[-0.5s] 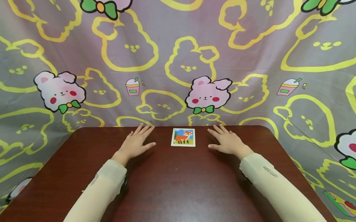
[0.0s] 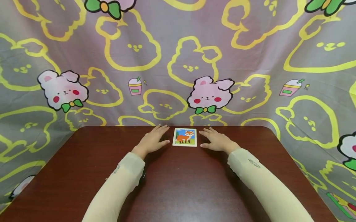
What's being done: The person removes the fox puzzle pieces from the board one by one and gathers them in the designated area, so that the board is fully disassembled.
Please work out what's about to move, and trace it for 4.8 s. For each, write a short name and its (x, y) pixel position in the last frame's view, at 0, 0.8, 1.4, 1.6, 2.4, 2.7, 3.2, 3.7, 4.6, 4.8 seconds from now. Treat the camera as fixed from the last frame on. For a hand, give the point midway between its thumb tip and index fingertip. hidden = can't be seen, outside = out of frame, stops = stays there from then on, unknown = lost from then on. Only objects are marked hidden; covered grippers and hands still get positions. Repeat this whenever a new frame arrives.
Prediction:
fox puzzle board: (185, 137) (184, 137) (185, 139) (186, 139) (189, 149) (189, 152) (189, 158) (190, 163) (193, 175) (194, 177)
left hand: (169, 134) (174, 136) (176, 140) (176, 142) (178, 152) (178, 155) (177, 159) (178, 165) (180, 177) (181, 180)
right hand: (200, 139) (194, 140) (194, 141) (195, 142) (199, 153) (199, 156) (200, 162) (202, 167) (206, 180) (207, 183)

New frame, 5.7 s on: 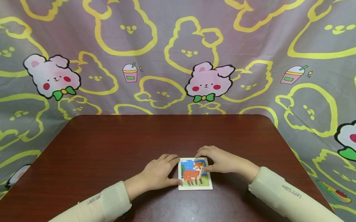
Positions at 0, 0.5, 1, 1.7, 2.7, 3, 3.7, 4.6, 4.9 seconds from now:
puzzle piece with sky and green tree: (185, 164) (185, 164) (185, 164) (183, 164) (183, 163) (183, 163) (183, 163) (189, 158) (196, 154)
right hand: (198, 167) (187, 167) (187, 166) (187, 166) (187, 165) (186, 165) (184, 162) (190, 155) (196, 152)

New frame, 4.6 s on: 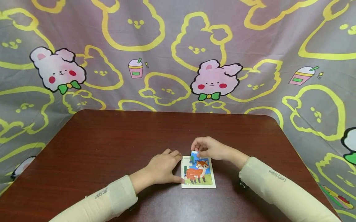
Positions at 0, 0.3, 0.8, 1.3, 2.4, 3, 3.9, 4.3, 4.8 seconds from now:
puzzle piece with sky and green tree: (194, 157) (201, 153) (212, 149) (218, 149) (218, 150) (218, 146) stops
right hand: (194, 154) (200, 151) (212, 148) (217, 147) (217, 146) (211, 147) (195, 160) (194, 165) (195, 165)

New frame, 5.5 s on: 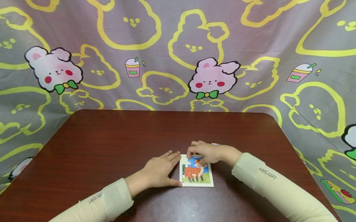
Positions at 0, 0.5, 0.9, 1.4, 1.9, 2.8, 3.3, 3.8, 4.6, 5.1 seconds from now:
blue puzzle piece with fox ear: (194, 161) (194, 161) (194, 160) (193, 160) (194, 157) (204, 150) (213, 145) (221, 142) (225, 147) (226, 147)
right hand: (194, 164) (194, 164) (193, 163) (192, 161) (193, 157) (202, 150) (211, 144) (219, 141) (224, 145) (226, 146)

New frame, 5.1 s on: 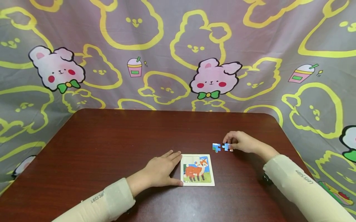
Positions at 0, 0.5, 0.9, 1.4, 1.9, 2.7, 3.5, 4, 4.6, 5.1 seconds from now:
puzzle piece with fox face: (204, 161) (204, 161) (204, 161) (204, 161) (204, 160) (204, 160) (204, 159) (203, 161) (207, 157) (212, 154)
right hand: (227, 146) (223, 145) (210, 152) (202, 162) (202, 164) (202, 164) (201, 162) (200, 161) (205, 157) (210, 154)

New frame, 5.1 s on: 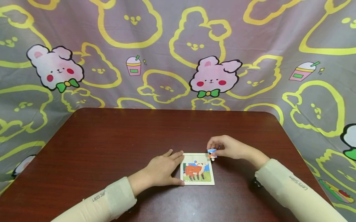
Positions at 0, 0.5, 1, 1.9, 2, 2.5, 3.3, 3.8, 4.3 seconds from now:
puzzle piece with fox face: (212, 154) (220, 151) (228, 147) (240, 146) (241, 146) (241, 146) (241, 148) (241, 148) hidden
right hand: (210, 153) (218, 150) (226, 146) (239, 144) (239, 144) (240, 145) (240, 143) (228, 144) (209, 152)

